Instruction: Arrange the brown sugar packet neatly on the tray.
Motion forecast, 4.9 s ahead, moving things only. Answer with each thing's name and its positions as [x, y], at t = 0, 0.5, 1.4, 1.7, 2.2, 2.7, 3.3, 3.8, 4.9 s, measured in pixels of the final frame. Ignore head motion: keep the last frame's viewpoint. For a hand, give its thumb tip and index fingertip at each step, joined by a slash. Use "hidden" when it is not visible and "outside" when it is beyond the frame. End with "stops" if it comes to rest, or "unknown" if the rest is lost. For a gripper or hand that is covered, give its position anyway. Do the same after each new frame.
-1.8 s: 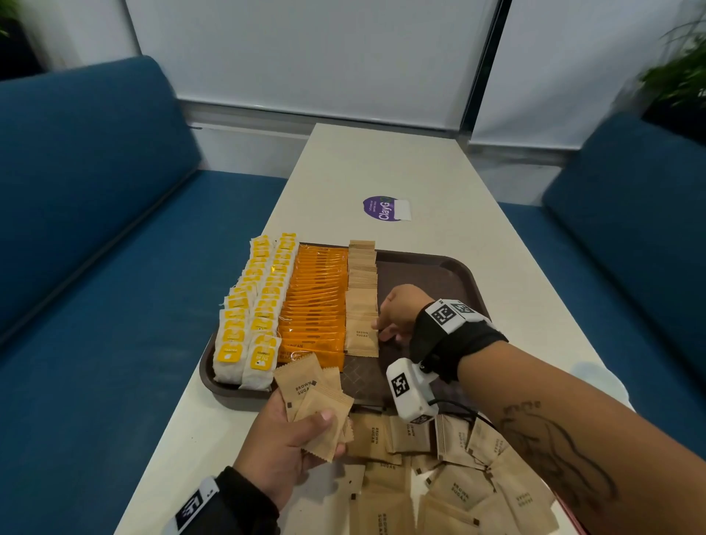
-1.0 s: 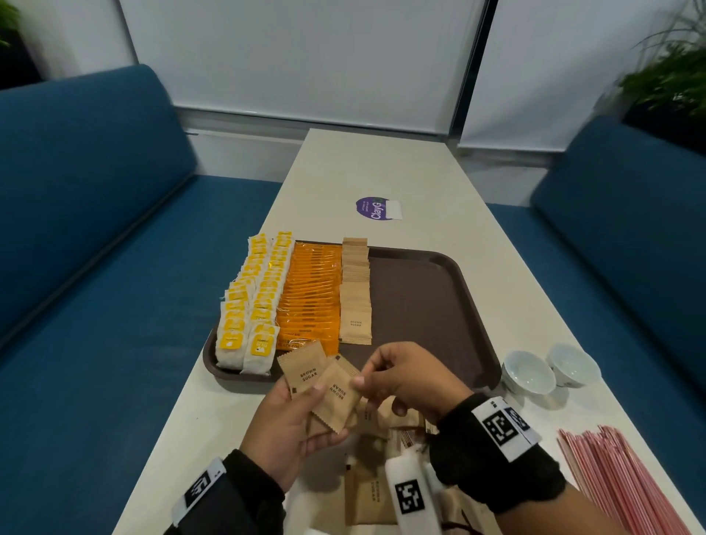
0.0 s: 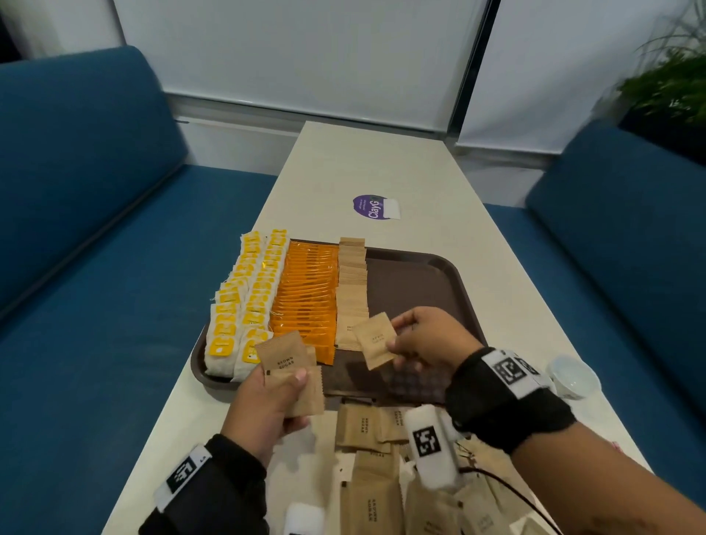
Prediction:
small stack of brown sugar packets: [291, 370] [302, 355] [303, 355] [303, 356] [313, 358] [304, 365] [297, 377] [307, 376] [300, 391]
brown sugar packet: [375, 340] [357, 346] [352, 342] [353, 343] [353, 343] [353, 343] hidden hidden hidden
brown sugar packet: hidden hidden hidden hidden [337, 392] [346, 391] [357, 354] [348, 355] hidden
left hand: [303, 368]/[301, 355] [313, 351]/[311, 342] [314, 353]/[311, 343] [313, 356]/[312, 344] [326, 358]/[337, 355] [315, 370]/[327, 361] [302, 373]/[305, 366] [313, 375]/[316, 369] [297, 379]/[303, 375]
right hand: [385, 344]/[386, 332] [364, 349]/[377, 351] [364, 334]/[366, 337] [375, 328]/[370, 312] [344, 400]/[349, 373] [344, 397]/[348, 392] [356, 343]/[362, 335] [347, 347]/[362, 334] [360, 360]/[363, 348]

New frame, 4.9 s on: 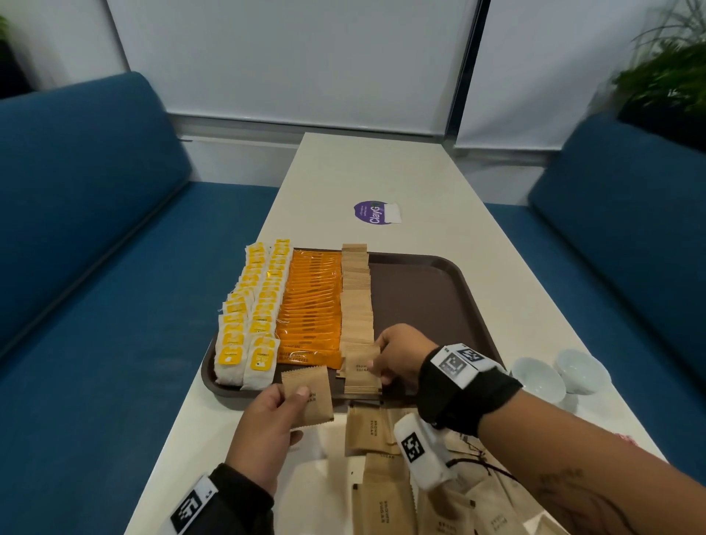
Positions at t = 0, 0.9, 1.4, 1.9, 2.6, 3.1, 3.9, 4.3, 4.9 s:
small stack of brown sugar packets: [308, 395] [333, 392] [362, 364] [355, 370] stops
handful of brown sugar packets: [399, 491] [399, 491] [399, 491] [399, 491] [399, 491] outside [466, 518] [465, 516] [431, 506]
left hand: [305, 384]/[311, 380] [327, 393]/[329, 379] [342, 385]/[340, 363] [341, 417]/[344, 399] [400, 514]/[379, 410] [414, 531]/[403, 414] [403, 522]/[398, 424] outside/[391, 414] [386, 516]/[392, 430]
right hand: [366, 363]/[370, 351] [358, 345]/[370, 338] [369, 376]/[379, 358] [358, 377]/[375, 359] [532, 521]/[537, 460] outside/[481, 467] outside/[436, 456] [428, 515]/[424, 486] [411, 479]/[413, 471]

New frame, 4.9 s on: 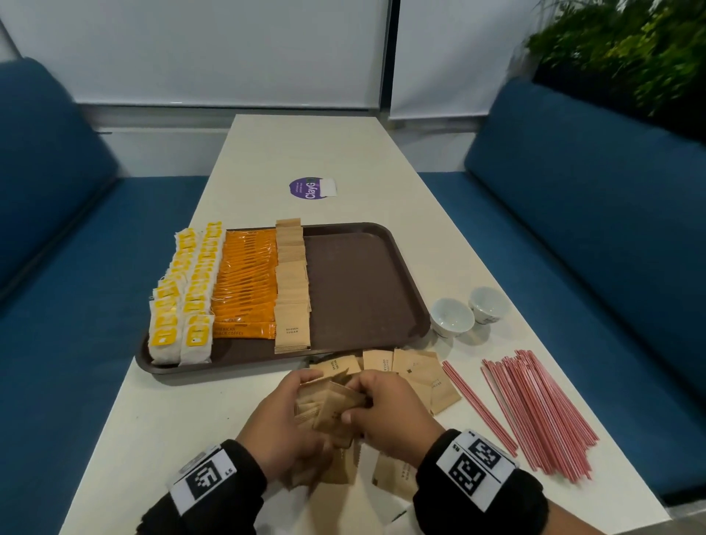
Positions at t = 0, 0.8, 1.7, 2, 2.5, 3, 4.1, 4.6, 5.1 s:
handful of brown sugar packets: [325, 410] [296, 406] [250, 396] [257, 391] [280, 378] [297, 387] [285, 364] [278, 358] [286, 363]
brown sugar packet: hidden [313, 355] [289, 328] [291, 330] hidden hidden hidden hidden hidden
brown sugar packet: hidden hidden hidden hidden [273, 357] [296, 337] [315, 232] [310, 228] [310, 228]
left hand: [324, 448]/[325, 377] [302, 405]/[297, 371] [246, 383]/[247, 362] [255, 375]/[249, 347] [253, 332]/[262, 318] [306, 380]/[303, 339] [279, 344]/[281, 324] [278, 336]/[259, 299] [278, 327]/[261, 303]
right hand: [342, 412]/[340, 403] [309, 362]/[312, 357] [282, 317]/[284, 311] [293, 337]/[293, 308] [270, 371]/[282, 341] [305, 345]/[318, 334] [321, 230]/[318, 221] [308, 215]/[313, 207] [277, 308]/[286, 302]

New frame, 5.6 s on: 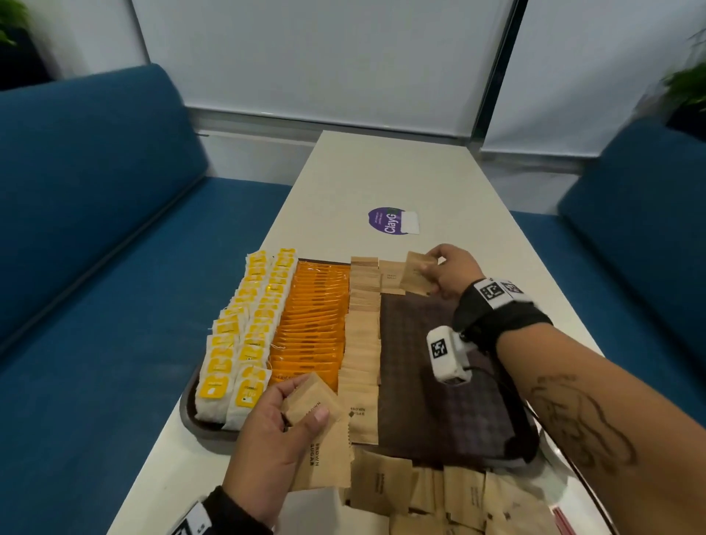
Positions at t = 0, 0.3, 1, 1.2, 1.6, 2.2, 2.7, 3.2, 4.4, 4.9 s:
handful of brown sugar packets: [319, 432] [320, 435] [322, 444] [330, 441] [352, 472] [333, 439] [318, 423] [344, 421] [337, 414] [334, 411]
brown sugar packet: [418, 274] [395, 283] [394, 282] [395, 284] [395, 284] [395, 284] hidden hidden hidden hidden
brown sugar packet: hidden hidden hidden hidden [339, 415] [410, 285] [393, 285] [394, 286] [390, 283] hidden
brown sugar packet: hidden hidden hidden hidden hidden hidden hidden hidden [414, 281] [394, 288]
left hand: [327, 408]/[316, 378] [325, 416]/[316, 384] [333, 427]/[319, 388] [337, 417]/[324, 382] [366, 440]/[349, 386] [322, 391]/[341, 397] [304, 410]/[333, 396] [329, 412]/[333, 384] [332, 396]/[336, 383] [329, 397]/[333, 384]
right hand: [421, 267]/[423, 262] [408, 281]/[401, 270] [387, 267]/[400, 274] [352, 325]/[369, 323] [350, 422]/[357, 416] [424, 280]/[423, 280] [402, 279]/[404, 280] [395, 272]/[401, 279] [417, 280]/[422, 281] [402, 284]/[404, 280]

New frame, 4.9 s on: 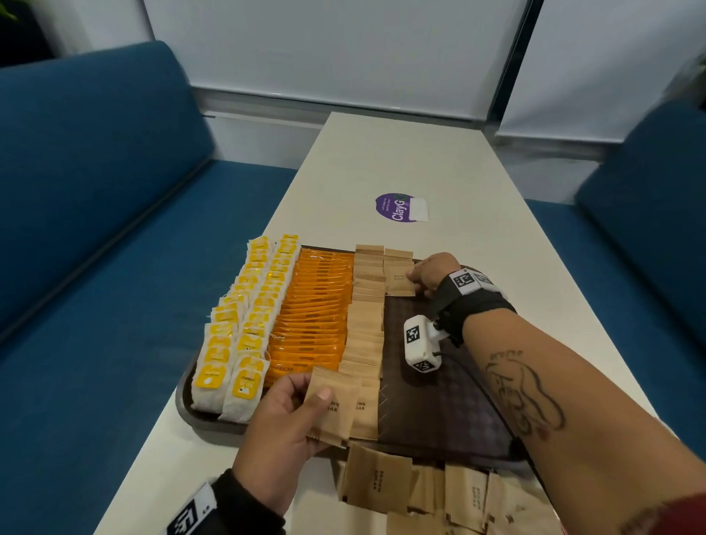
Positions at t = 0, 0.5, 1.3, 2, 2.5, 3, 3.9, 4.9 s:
handful of brown sugar packets: [332, 406] [338, 412] [374, 390] [406, 284] stops
brown sugar packet: [399, 278] [400, 280] [402, 302] hidden hidden hidden hidden hidden
bunch of brown sugar packets: [436, 494] [436, 494] [436, 494] [436, 494] [436, 494] [428, 519] [413, 532] [410, 493]
left hand: [327, 390]/[332, 377] [327, 407]/[336, 383] [349, 413]/[351, 389] [319, 437]/[329, 414] [336, 465]/[337, 419] outside/[404, 457] outside/[410, 458] outside/[409, 512]
right hand: [408, 274]/[410, 270] [404, 268]/[413, 274] [384, 385]/[383, 373] [410, 280]/[417, 289] [415, 274]/[416, 280] outside/[488, 477] outside/[439, 485] outside/[433, 476]

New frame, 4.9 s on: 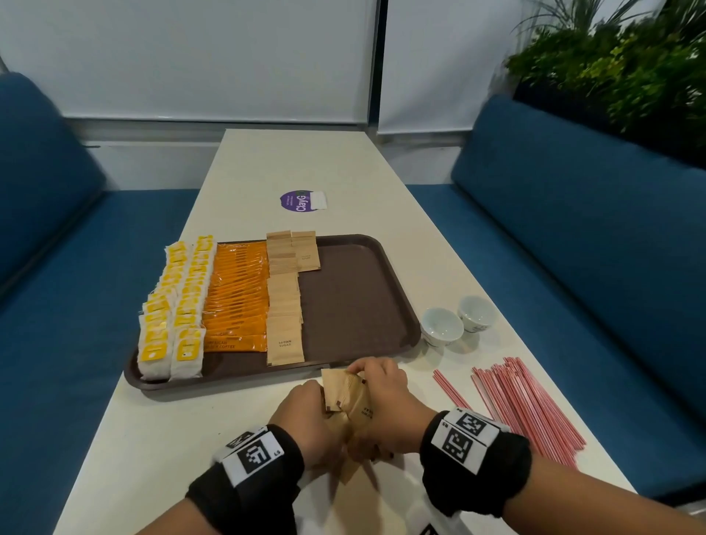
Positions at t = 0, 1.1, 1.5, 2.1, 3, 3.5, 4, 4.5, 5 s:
bunch of brown sugar packets: [345, 408] [318, 404] [312, 395] [320, 401] [293, 391] [294, 380] [281, 375] [278, 385] [282, 395]
brown sugar packet: hidden hidden hidden [322, 334] [304, 338] [314, 258] [308, 261] stops
brown sugar packet: hidden [316, 311] [316, 311] [316, 311] [316, 311] [316, 311] [316, 311] [318, 315] [331, 307]
left hand: [342, 413]/[334, 399] [317, 380]/[317, 355] [310, 380]/[304, 351] [333, 381]/[314, 346] [304, 361]/[299, 351] [301, 364]/[292, 349] [280, 364]/[279, 350] [283, 387]/[283, 362] [286, 374]/[280, 358]
right hand: [348, 444]/[345, 368] [318, 375]/[321, 343] [330, 346]/[340, 345] [343, 318]/[340, 324] [304, 330]/[293, 324] [321, 257]/[321, 256] [310, 261]/[318, 265] [316, 323]/[305, 294] [330, 304]/[328, 292]

